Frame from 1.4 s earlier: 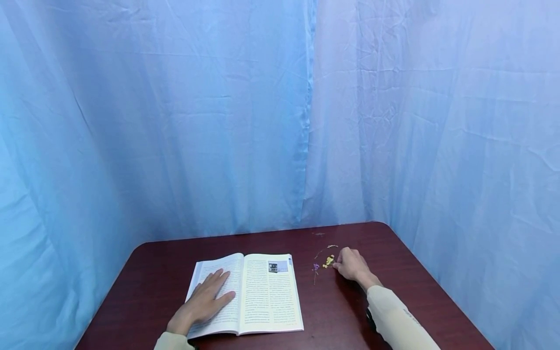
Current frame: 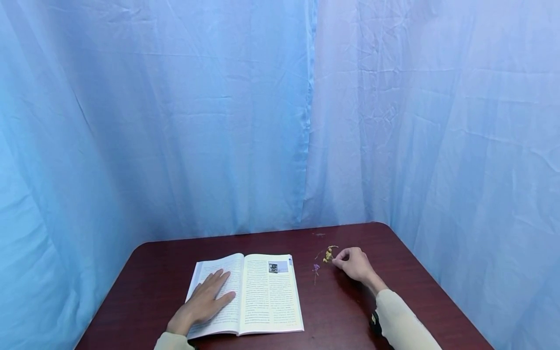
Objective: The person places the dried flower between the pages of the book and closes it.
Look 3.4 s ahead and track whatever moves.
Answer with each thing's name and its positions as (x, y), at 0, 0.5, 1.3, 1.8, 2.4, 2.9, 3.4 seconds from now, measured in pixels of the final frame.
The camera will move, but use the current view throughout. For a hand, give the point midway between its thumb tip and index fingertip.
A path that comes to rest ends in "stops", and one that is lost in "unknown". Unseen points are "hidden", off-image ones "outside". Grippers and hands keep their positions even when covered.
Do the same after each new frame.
yellow dried flower: (328, 256) (321, 251) (298, 257) (288, 260) (282, 266) (276, 272) hidden
right hand: (339, 261) (332, 255) (309, 258) (300, 262) (293, 266) (289, 269) unknown

